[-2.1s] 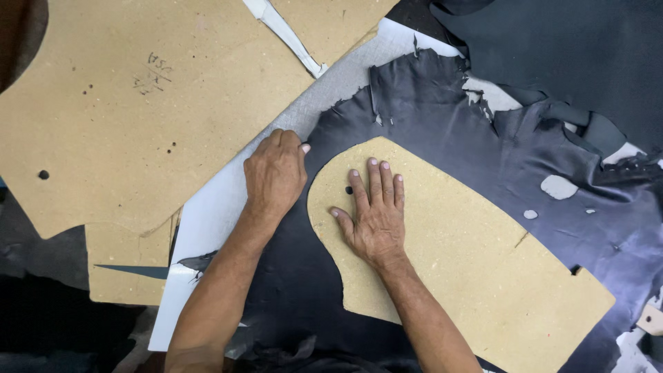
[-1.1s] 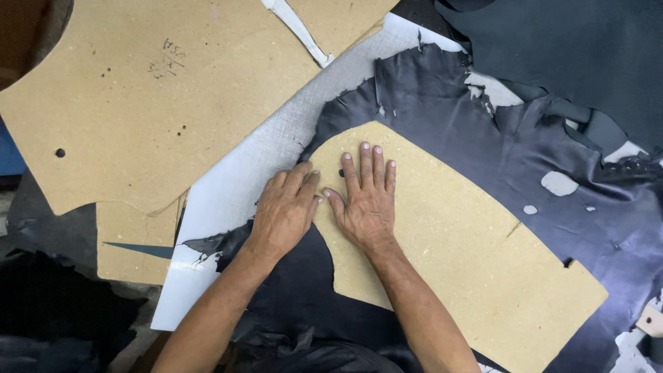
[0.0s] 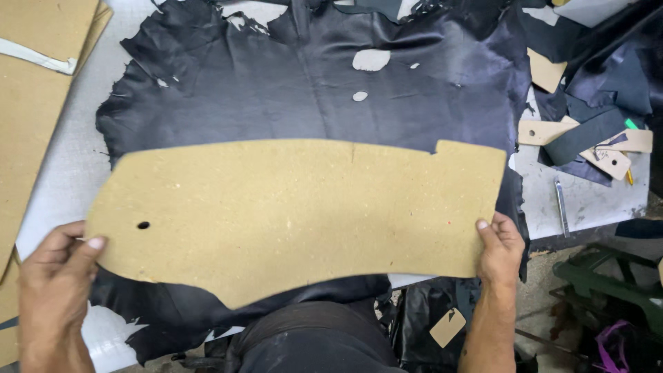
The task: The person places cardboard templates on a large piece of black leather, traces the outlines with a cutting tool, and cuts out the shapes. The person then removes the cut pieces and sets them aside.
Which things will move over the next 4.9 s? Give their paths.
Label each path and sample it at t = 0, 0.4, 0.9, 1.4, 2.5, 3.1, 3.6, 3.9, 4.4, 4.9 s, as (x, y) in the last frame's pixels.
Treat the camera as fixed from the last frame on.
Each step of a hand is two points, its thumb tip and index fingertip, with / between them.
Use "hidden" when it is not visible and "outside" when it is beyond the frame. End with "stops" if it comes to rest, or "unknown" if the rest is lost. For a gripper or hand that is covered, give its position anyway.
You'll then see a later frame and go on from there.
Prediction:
sleeve-shaped cardboard template: (295, 212) (258, 224) (238, 221) (265, 210) (341, 120) (345, 139) (317, 166) (281, 184) (248, 194) (227, 211)
left hand: (95, 238)/(92, 230) (28, 260)/(46, 240) (80, 252)/(64, 237) (101, 258)/(69, 250) (98, 231)/(86, 214) (124, 232)/(116, 218) (177, 231)/(145, 207) (157, 246)/(131, 225) (131, 252)/(89, 226) (132, 266)/(72, 239)
right hand: (483, 221)/(483, 211) (477, 242)/(472, 219) (410, 244)/(425, 215) (424, 211)/(439, 183) (468, 140)/(484, 112) (467, 144)/(482, 117) (456, 151)/(470, 124) (449, 168)/(462, 144) (419, 182)/(431, 156) (395, 251)/(396, 219)

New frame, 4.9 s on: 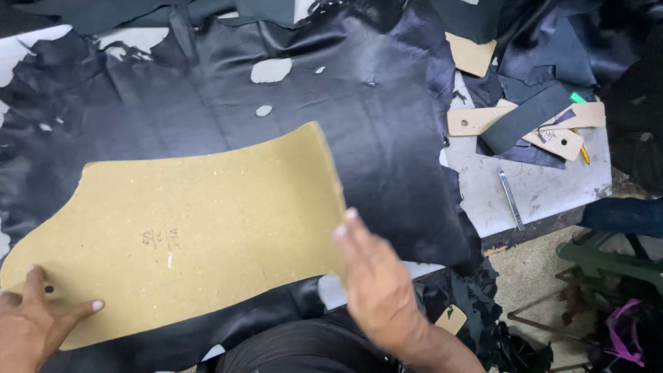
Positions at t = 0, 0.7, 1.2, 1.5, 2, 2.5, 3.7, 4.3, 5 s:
sleeve-shaped cardboard template: (184, 238) (159, 264) (175, 253) (185, 237) (248, 215) (259, 201) (258, 216) (247, 232) (235, 224)
left hand: (105, 303)/(42, 282) (88, 328)/(62, 295) (85, 317)/(36, 301) (91, 312)/(3, 284) (132, 283)/(62, 257) (156, 277)/(93, 252) (133, 252)/(103, 249) (150, 206)/(123, 185) (43, 292)/(42, 283)
right hand: (354, 264)/(346, 231) (330, 292)/(318, 267) (367, 250)/(372, 230) (373, 242)/(377, 218) (393, 218)/(406, 195) (417, 207)/(428, 183) (410, 194)/(422, 187) (412, 211)/(424, 202) (419, 174)/(417, 164)

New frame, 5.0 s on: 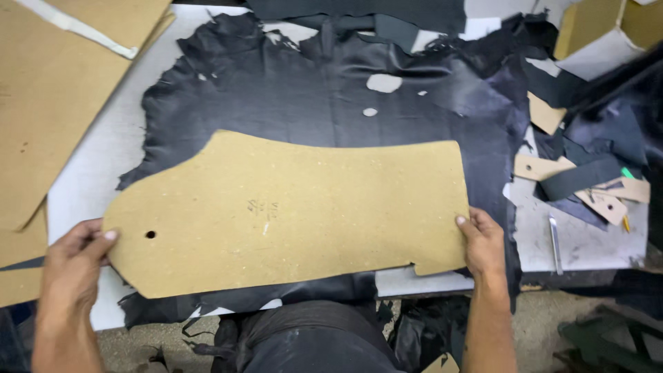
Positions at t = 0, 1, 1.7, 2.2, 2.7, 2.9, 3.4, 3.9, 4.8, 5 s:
sleeve-shaped cardboard template: (288, 214) (261, 209) (270, 207) (311, 201) (329, 193) (338, 196) (337, 195) (322, 194) (390, 156) (366, 184)
left hand: (112, 228)/(112, 220) (124, 228)/(111, 200) (132, 236)/(109, 214) (148, 217)/(120, 203) (184, 219)/(153, 204) (195, 222)/(164, 206) (204, 225)/(173, 205) (182, 210)/(160, 184) (497, 205)/(490, 171) (322, 172)/(319, 141)
right hand: (458, 216)/(457, 206) (427, 255)/(439, 237) (427, 253)/(441, 237) (438, 243)/(447, 228) (459, 237)/(480, 219) (469, 237)/(490, 219) (468, 243)/(495, 225) (455, 242)/(486, 220) (431, 216)/(463, 198) (428, 227)/(461, 210)

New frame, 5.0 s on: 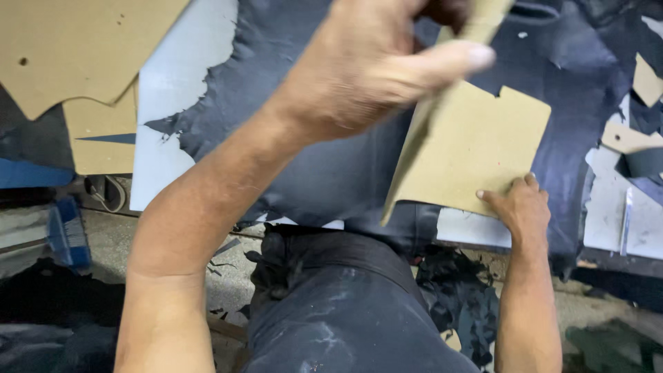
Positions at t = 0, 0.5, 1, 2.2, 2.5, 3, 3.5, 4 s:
sleeve-shaped cardboard template: (440, 130) (383, 122) (395, 141) (387, 142) (384, 138) (380, 137) (382, 109) (381, 118)
left hand: (473, 58)/(471, 26) (222, 79)/(222, 50) (242, 66)/(228, 64) (291, 120)/(249, 80) (289, 119)/(248, 75) (288, 142)/(256, 70) (297, 111)/(270, 31) (298, 119)/(266, 42)
right hand: (478, 194)/(516, 184) (475, 197)/(511, 188) (486, 212)/(522, 203) (467, 218)/(505, 199) (465, 217)/(503, 198) (467, 214)/(503, 196) (467, 197)/(502, 182) (468, 194)/(504, 177)

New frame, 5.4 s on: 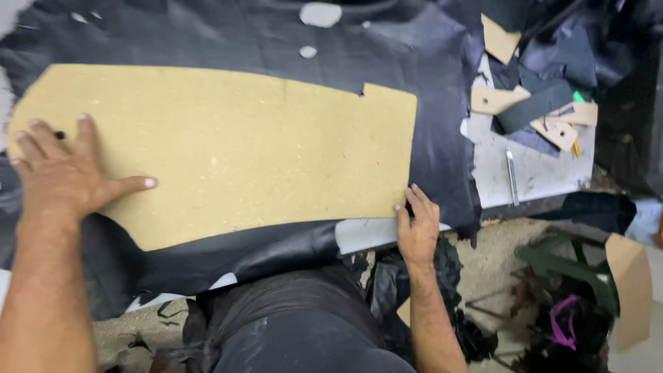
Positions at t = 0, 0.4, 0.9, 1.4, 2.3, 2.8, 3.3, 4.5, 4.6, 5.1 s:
sleeve-shaped cardboard template: (228, 150) (245, 153) (251, 151) (229, 150) (244, 155) (240, 155) (207, 159) (232, 158) stops
slim metal cutting knife: (512, 177) (512, 177) (512, 177) (512, 177) (512, 177) (512, 177) (498, 172) (162, 77) (152, 77) (99, 72)
left hand: (159, 184)/(82, 109) (143, 189)/(102, 143) (137, 193)/(52, 114) (127, 199)/(39, 123) (127, 201)/(44, 131) (138, 194)/(107, 172) (131, 193)/(58, 126) (206, 151)/(148, 104) (206, 151)/(145, 103) (198, 150)/(129, 103)
right hand: (395, 207)/(405, 189) (384, 225)/(385, 206) (375, 233)/(381, 216) (311, 277)/(305, 264) (376, 235)/(377, 218) (377, 228)/(380, 212) (483, 190)/(495, 176) (212, 96)/(186, 75) (207, 94)/(179, 74) (147, 91)/(110, 76)

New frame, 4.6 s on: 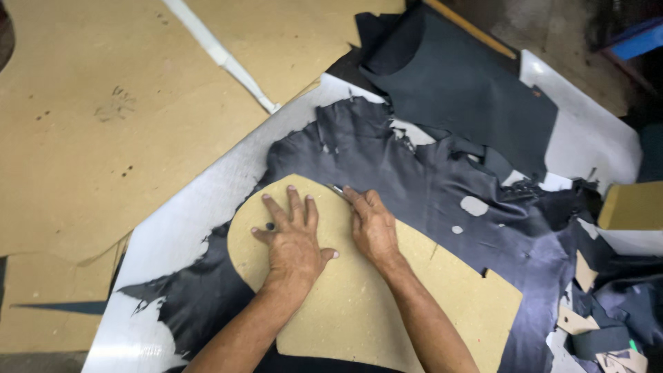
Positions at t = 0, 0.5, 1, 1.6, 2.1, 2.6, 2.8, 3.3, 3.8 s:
slim metal cutting knife: (341, 193) (313, 178) (417, 241) (490, 294) (507, 255) (489, 278) (512, 297) (502, 302) outside
left hand: (334, 253)/(308, 196) (330, 252)/(298, 191) (302, 251)/(263, 179) (259, 253)/(229, 195) (256, 258)/(232, 214) (450, 359)/(469, 299) (450, 357)/(468, 299) (447, 357)/(476, 293) (452, 349)/(481, 292)
right hand: (356, 210)/(346, 189) (316, 190)/(299, 169) (408, 253)/(396, 229) (478, 303)/(465, 282) (487, 270)/(473, 260) (475, 290)/(466, 266) (499, 306)/(488, 282) (491, 304)/(493, 287) outside

